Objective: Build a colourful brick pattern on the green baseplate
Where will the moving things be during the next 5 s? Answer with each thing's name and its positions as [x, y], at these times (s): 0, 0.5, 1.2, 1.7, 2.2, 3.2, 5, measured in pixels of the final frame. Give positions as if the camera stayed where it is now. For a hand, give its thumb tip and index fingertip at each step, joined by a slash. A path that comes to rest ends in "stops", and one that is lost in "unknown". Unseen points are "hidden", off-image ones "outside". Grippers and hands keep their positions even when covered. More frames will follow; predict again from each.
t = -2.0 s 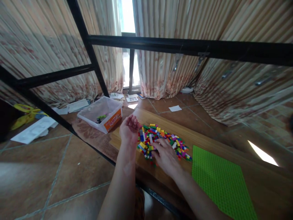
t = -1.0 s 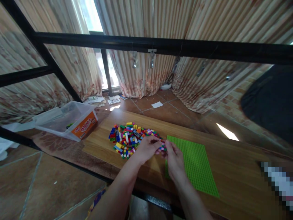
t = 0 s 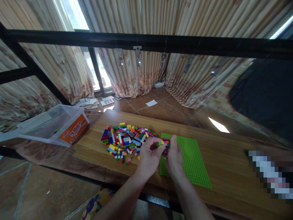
left hand: [165, 145]/[164, 143] [163, 140]/[163, 143] [158, 142]/[162, 148] [161, 140]/[163, 146] [166, 147]/[166, 142] [157, 144]/[160, 145] [159, 141]/[160, 143]
right hand: [174, 136]/[162, 141] [166, 139]/[161, 145] [166, 141]/[162, 148] [170, 136]/[165, 145] [170, 137]/[168, 146] [170, 138]/[167, 143] unknown

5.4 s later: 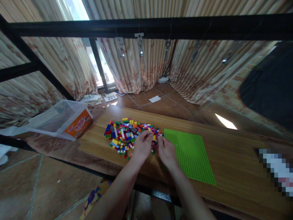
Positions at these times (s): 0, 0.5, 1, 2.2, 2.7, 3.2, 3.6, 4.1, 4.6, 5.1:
small yellow and lime brick piece: [154, 138] hidden hidden [168, 136] [165, 136] [161, 139] [161, 140] [161, 141] [160, 140] [164, 142]
left hand: [154, 135]/[155, 134] [160, 137]/[161, 135] [161, 136]/[161, 135] [167, 140]/[168, 135] [164, 135]/[166, 135] [160, 134]/[163, 140] [160, 135]/[162, 141] [162, 135]/[162, 144] [161, 134]/[162, 143] [166, 138]/[165, 146]
right hand: [159, 136]/[155, 143] [161, 137]/[157, 136] [165, 138]/[161, 138] [167, 139]/[165, 137] [165, 140]/[162, 138] [161, 143]/[158, 139] [161, 143]/[158, 139] [165, 138]/[161, 138] [164, 140]/[158, 134] [169, 136]/[162, 138]

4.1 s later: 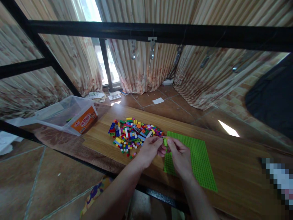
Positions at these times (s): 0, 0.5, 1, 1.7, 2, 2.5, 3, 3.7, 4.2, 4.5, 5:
red, blue and white brick cluster: hidden hidden hidden hidden hidden hidden hidden hidden [149, 124] [166, 134] [160, 141]
left hand: [167, 137]/[166, 145] [166, 135]/[166, 145] [171, 140]/[169, 148] [149, 142]/[148, 139] [127, 128]/[129, 124] [125, 128]/[133, 124] [127, 129]/[132, 124] [126, 129]/[132, 126] [149, 127]/[149, 124] [168, 139]/[165, 136] [159, 132]/[162, 135]
right hand: [169, 140]/[164, 139] [168, 141]/[163, 135] [174, 139]/[166, 139] [158, 144]/[158, 141] [161, 144]/[159, 142] [162, 145]/[159, 144] [163, 144]/[160, 143] [162, 144]/[158, 144] [164, 141]/[164, 131] [170, 140]/[167, 129] [168, 139]/[161, 135]

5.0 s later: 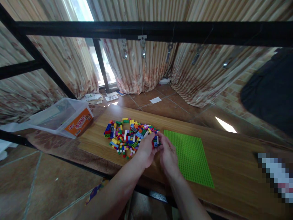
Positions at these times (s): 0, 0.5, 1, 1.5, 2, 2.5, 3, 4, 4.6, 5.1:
red, blue and white brick cluster: [156, 141] [152, 141] [153, 141] [149, 135] [160, 142] [151, 136] [156, 138] [160, 140] hidden hidden
left hand: [155, 132]/[158, 134] [154, 130]/[154, 132] [157, 130]/[158, 134] [147, 130]/[151, 131] unknown
right hand: [164, 138]/[157, 134] [156, 141]/[153, 137] [161, 140]/[158, 139] [157, 142]/[155, 138] [166, 137]/[159, 133] [160, 136]/[156, 139] [155, 140]/[152, 132] [168, 135]/[161, 134] [163, 135]/[157, 132] [163, 136]/[158, 134]

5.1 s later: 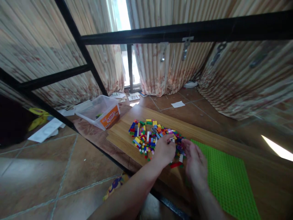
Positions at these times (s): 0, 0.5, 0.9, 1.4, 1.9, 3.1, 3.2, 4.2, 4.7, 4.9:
dark blue brick: hidden hidden hidden hidden [184, 147] [186, 145] [185, 146] [175, 145] [169, 144] [180, 153]
dark blue brick: hidden hidden hidden hidden hidden hidden hidden hidden [175, 142] [188, 152]
left hand: [173, 143]/[176, 137] [130, 136]/[133, 127] [132, 138]/[134, 132] [152, 137]/[151, 130] [179, 158]/[180, 149] [183, 158]/[188, 145] [183, 156]/[186, 148] [163, 128]/[160, 136] [174, 138]/[175, 145] [187, 146]/[187, 153]
right hand: [191, 145]/[184, 142] [192, 147]/[189, 147] [194, 148]/[192, 147] [190, 146]/[185, 145] [193, 144]/[187, 142] [189, 146]/[186, 139] [188, 146]/[183, 139] [175, 148]/[176, 139] [179, 152]/[180, 141] [185, 155]/[185, 143]

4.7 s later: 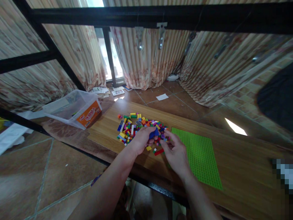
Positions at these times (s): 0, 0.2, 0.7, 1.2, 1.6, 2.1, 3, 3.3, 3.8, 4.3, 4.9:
dark blue brick: [152, 135] [162, 141] [176, 143] [183, 163] [176, 164] [178, 162] [182, 171] stops
dark blue brick: [157, 132] [166, 139] [192, 143] [190, 145] [192, 151] stops
small lilac brick: hidden hidden hidden hidden hidden hidden [192, 147] [191, 148] [199, 150] [197, 150] [195, 149]
left hand: [157, 129]/[158, 135] [167, 134]/[168, 141] [177, 148]/[180, 142] [184, 168]/[190, 171] [178, 171]/[181, 173] [183, 167]/[185, 165] [185, 177]/[190, 168] stops
right hand: [161, 141]/[163, 131] [166, 142]/[166, 132] [197, 147]/[194, 139] [192, 146]/[186, 141] [164, 138]/[161, 133] [192, 132]/[188, 133] [191, 145]/[189, 146] [188, 147]/[187, 147] [198, 150]/[195, 149] [195, 150]/[193, 150] [195, 149]/[193, 150]

